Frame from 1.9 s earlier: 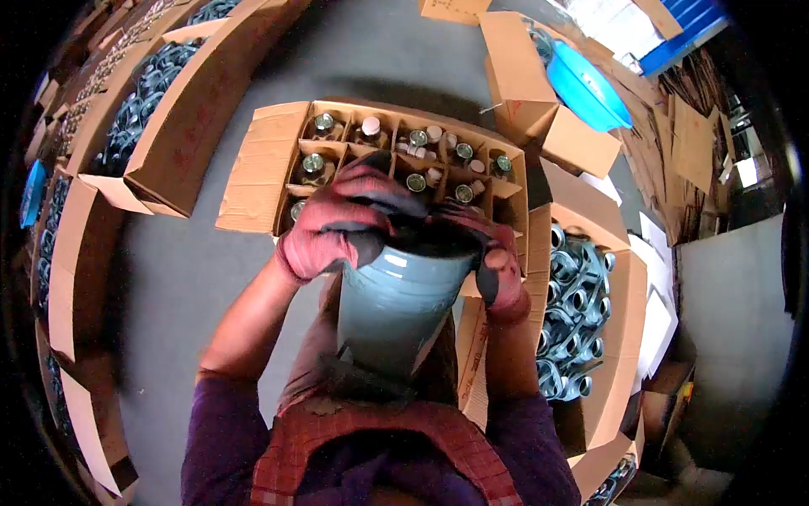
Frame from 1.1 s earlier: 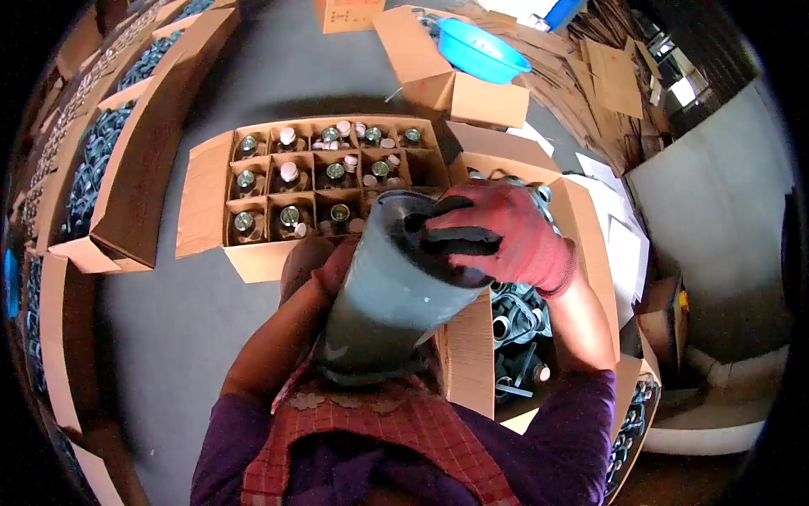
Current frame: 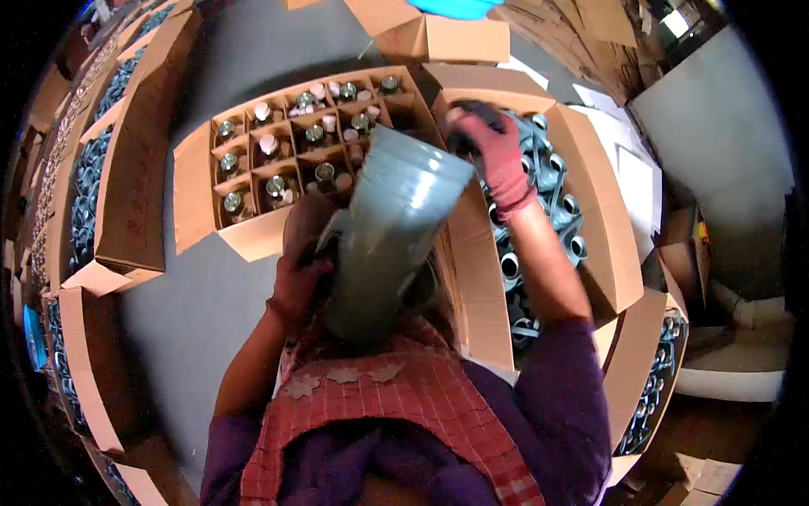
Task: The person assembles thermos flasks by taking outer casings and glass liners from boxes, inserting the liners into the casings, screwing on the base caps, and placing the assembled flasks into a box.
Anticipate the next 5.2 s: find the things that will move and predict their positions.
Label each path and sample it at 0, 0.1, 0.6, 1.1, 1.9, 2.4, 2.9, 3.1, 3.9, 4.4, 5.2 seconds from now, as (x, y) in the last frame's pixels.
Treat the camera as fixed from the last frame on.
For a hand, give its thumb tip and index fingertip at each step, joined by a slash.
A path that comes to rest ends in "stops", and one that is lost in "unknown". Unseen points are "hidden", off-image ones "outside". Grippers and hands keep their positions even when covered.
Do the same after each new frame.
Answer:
blue-grey thermos casing: (389, 234) (371, 231) (515, 191) (597, 284) (580, 296) stops
blue-grey thermos casing: hidden hidden (586, 253) (586, 253) (581, 249) (557, 195) (376, 223) (323, 234) (266, 210) (242, 222) (207, 254)
round blue-grey base cap: (423, 149) (397, 138) (615, 112) hidden hidden hidden hidden hidden hidden hidden hidden
round blue-grey base cap: hidden hidden hidden hidden hidden (634, 170) (400, 134) (317, 149) (247, 157) (217, 145) (149, 272)
left hand: (328, 262)/(326, 237) (314, 252)/(318, 240) (467, 147)/(485, 156) (457, 172)/(471, 184) (410, 158)/(437, 165) (459, 169)/(482, 189) (306, 200)/(339, 200) (258, 154)/(301, 147) (176, 186)/(195, 154) (209, 167)/(204, 139) (126, 287)/(133, 273)
right hand: (445, 129)/(446, 123) (453, 168)/(451, 139) (436, 355)/(446, 319) (642, 277)/(634, 271) (564, 229)/(569, 241) (581, 304)/(579, 253) (392, 117)/(409, 102) (293, 164)/(311, 146) (340, 133)/(347, 123) (361, 183)/(367, 171) (230, 218)/(220, 203)

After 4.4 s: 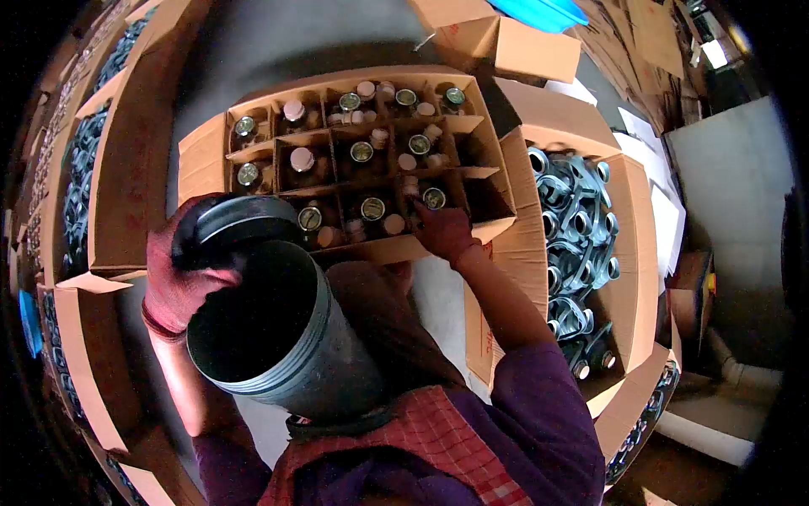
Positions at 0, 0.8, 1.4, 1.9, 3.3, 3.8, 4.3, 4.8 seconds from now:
blue-grey thermos casing: (297, 342) (243, 353) (243, 353) (243, 353) (393, 356) (383, 345) (394, 360) (381, 328)
round blue-grey base cap: (247, 225) (155, 308) (174, 285) (92, 251) (402, 296) (378, 282) (409, 269) (379, 260)
silvery glass liner: hidden (255, 234) (232, 237) (130, 227) hidden hidden hidden hidden
small cork stopper: (413, 206) hidden hidden (214, 361) hidden hidden hidden hidden
left hand: (239, 269)/(221, 207) (130, 329)/(137, 310) (155, 303)/(167, 276) (118, 205)/(143, 167) (355, 409)/(362, 324) (359, 372)/(336, 286) (431, 360)/(420, 285) (323, 312)/(318, 263)
right hand: (416, 228)/(423, 213) (252, 254)/(239, 232) (238, 237)/(209, 209) (141, 367)/(53, 316) (482, 307)/(458, 232) (415, 339)/(428, 245) (474, 199)/(412, 170) (502, 237)/(427, 186)

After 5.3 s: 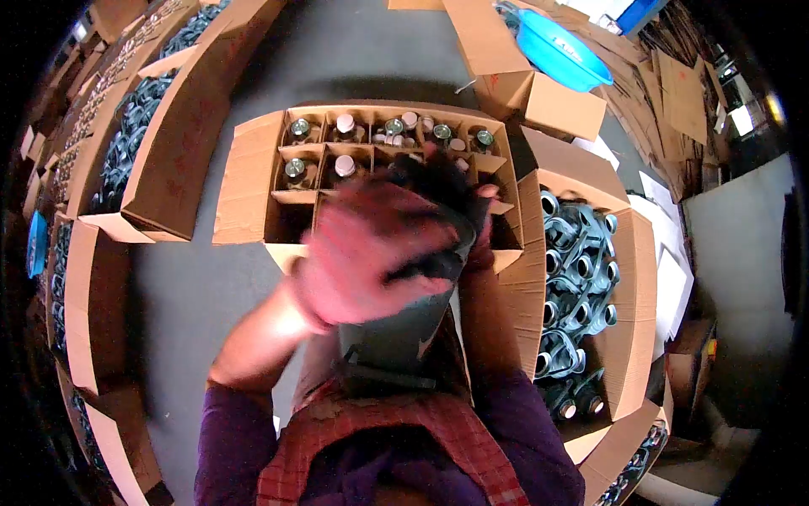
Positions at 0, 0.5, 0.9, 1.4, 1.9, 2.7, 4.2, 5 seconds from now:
blue-grey thermos casing: (394, 323) (400, 326) (439, 340) (441, 336) (467, 290) (607, 387) hidden (587, 353)
blue-grey thermos casing: hidden hidden hidden (588, 373) (588, 373) hidden (642, 394) (393, 312)
round blue-grey base cap: (423, 228) (415, 274) (498, 295) (522, 308) (550, 219) hidden hidden hidden
small cork stopper: hidden hidden hidden hidden hidden (608, 405) hidden (603, 354)
left hand: (419, 291)/(407, 229) (372, 215)/(398, 216) (404, 272)/(419, 263) (398, 301)/(398, 269) (419, 305)/(427, 287) (610, 376)/(604, 386) (546, 308)/(556, 327) (362, 220)/(393, 213)
right hand: (506, 197)/(434, 173) (466, 299)/(429, 272) (492, 296)/(504, 257) (522, 311)/(537, 289) (617, 326)/(615, 323) (650, 413)/(657, 406) (666, 414)/(658, 400) (422, 226)/(428, 213)

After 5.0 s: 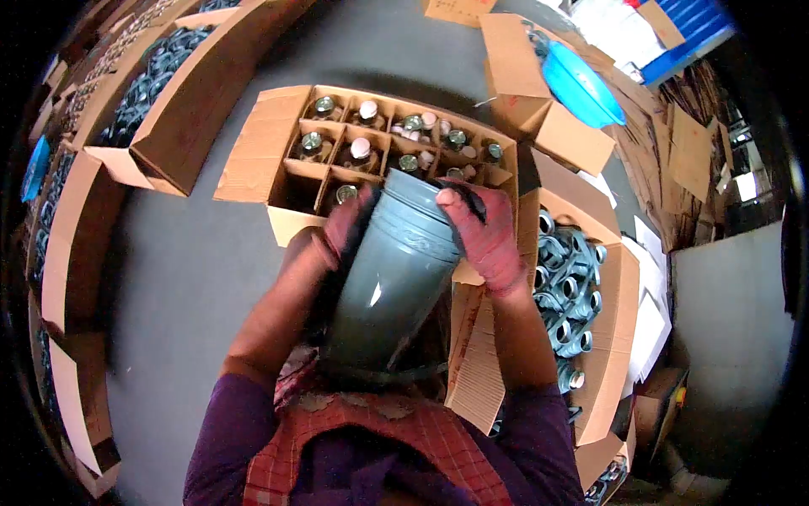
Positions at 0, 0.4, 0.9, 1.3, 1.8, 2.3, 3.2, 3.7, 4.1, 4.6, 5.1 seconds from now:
blue-grey thermos casing: (389, 285) (332, 231) (288, 201) (270, 198) (262, 167) (349, 227) (349, 227) (349, 227) (349, 227) (349, 227) (357, 231)
round blue-grey base cap: (423, 196) (342, 151) (263, 100) (258, 130) (260, 126) (252, 115) (211, 107) (307, 77) (347, 83) (359, 135) (373, 159)
silvery glass liner: (312, 144) (312, 144) (312, 144) (312, 144) (309, 139) (302, 141) (335, 60) (363, 170) (369, 161) hidden hidden
left hand: (376, 192)/(404, 195) (233, 142)/(297, 108) (238, 94)/(246, 81) (248, 160)/(251, 118) (251, 146)/(249, 115) (224, 109)/(228, 105) (284, 83)/(299, 71) (266, 72)/(280, 61) (304, 59)/(314, 55) (302, 142)/(320, 121) (303, 150)/(335, 144)
right hand: (440, 198)/(445, 192) (410, 171)/(407, 148) (381, 208)/(381, 193) (382, 202)/(381, 186) (297, 137)/(304, 133) (295, 140)/(301, 123) outside (379, 177)/(369, 152) (362, 110)/(354, 41) (441, 107)/(411, 104) (457, 136)/(414, 150)

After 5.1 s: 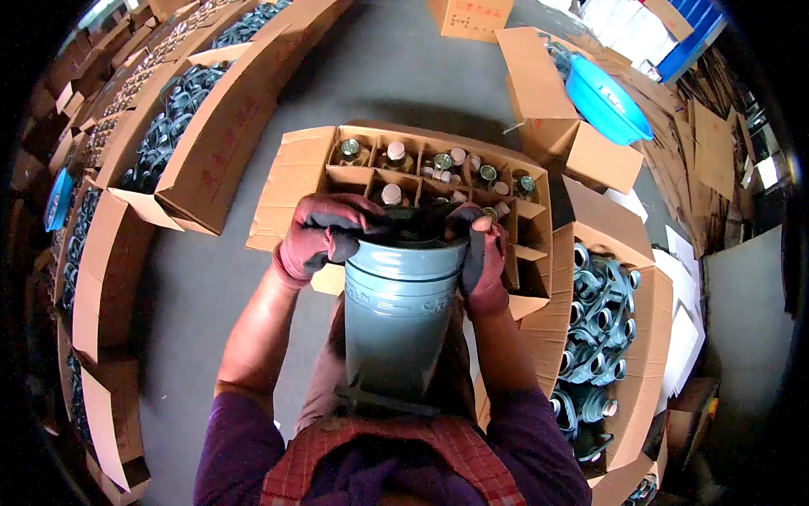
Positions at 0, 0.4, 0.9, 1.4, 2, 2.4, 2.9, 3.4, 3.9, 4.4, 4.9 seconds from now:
round blue-grey base cap: (407, 240) (400, 215) (419, 241) (341, 154) (358, 152) (377, 134) (424, 241) (404, 239) (396, 246) (404, 251) (401, 244)
left hand: (335, 246)/(366, 225) (363, 213)/(366, 192) (350, 263)/(374, 240) (273, 151)/(299, 130) (303, 143)/(334, 127) (351, 167)/(360, 146) (369, 240)/(378, 234) (333, 270)/(345, 238) (321, 295)/(335, 261) (384, 305)/(391, 242) (360, 266)/(364, 221)
right hand: (493, 206)/(448, 219) (468, 203)/(440, 197) (481, 263)/(472, 226) (449, 236)/(433, 206) (409, 231)/(381, 196) (390, 167)/(400, 117) (491, 247)/(457, 208) (474, 248)/(453, 219) (478, 277)/(462, 232) (431, 251)/(438, 225) (485, 238)/(434, 206)

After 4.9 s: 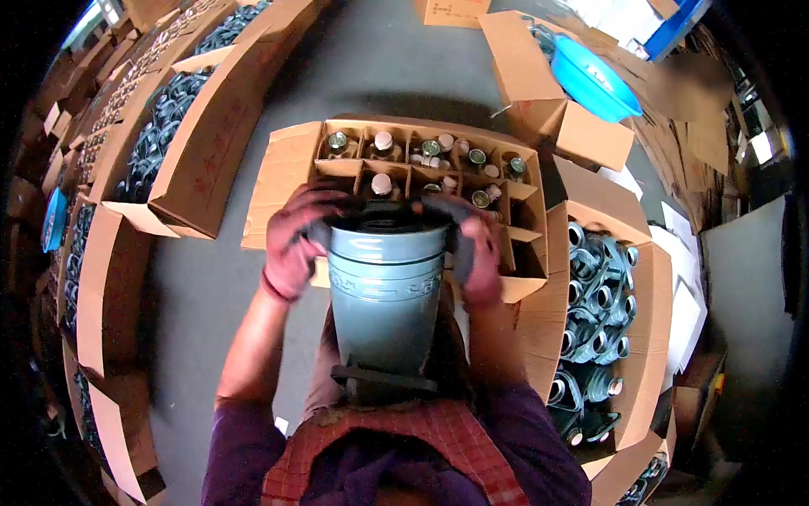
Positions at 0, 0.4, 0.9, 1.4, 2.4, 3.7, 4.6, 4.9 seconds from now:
blue-grey thermos casing: (386, 310) (391, 307) (391, 318) (439, 366) (468, 397) (583, 385) (600, 400) (600, 400)
round blue-grey base cap: (388, 230) (394, 230) (391, 242) (484, 350) (542, 401) hidden hidden hidden
small cork stopper: hidden hidden hidden hidden hidden (532, 410) (601, 398) (601, 398)
left hand: (348, 253)/(350, 210) (346, 249)/(351, 214) (312, 217)/(356, 221) (447, 285)/(458, 288) (461, 294)/(469, 287) (557, 400)/(557, 399) (582, 423)/(583, 418) (577, 401)/(574, 396)
right hand: (473, 219)/(420, 191) (496, 239)/(439, 186) (454, 264)/(436, 220) (505, 349)/(501, 303) (562, 387)/(570, 354) (581, 401)/(589, 402) (610, 403)/(607, 398) (575, 406)/(591, 391)

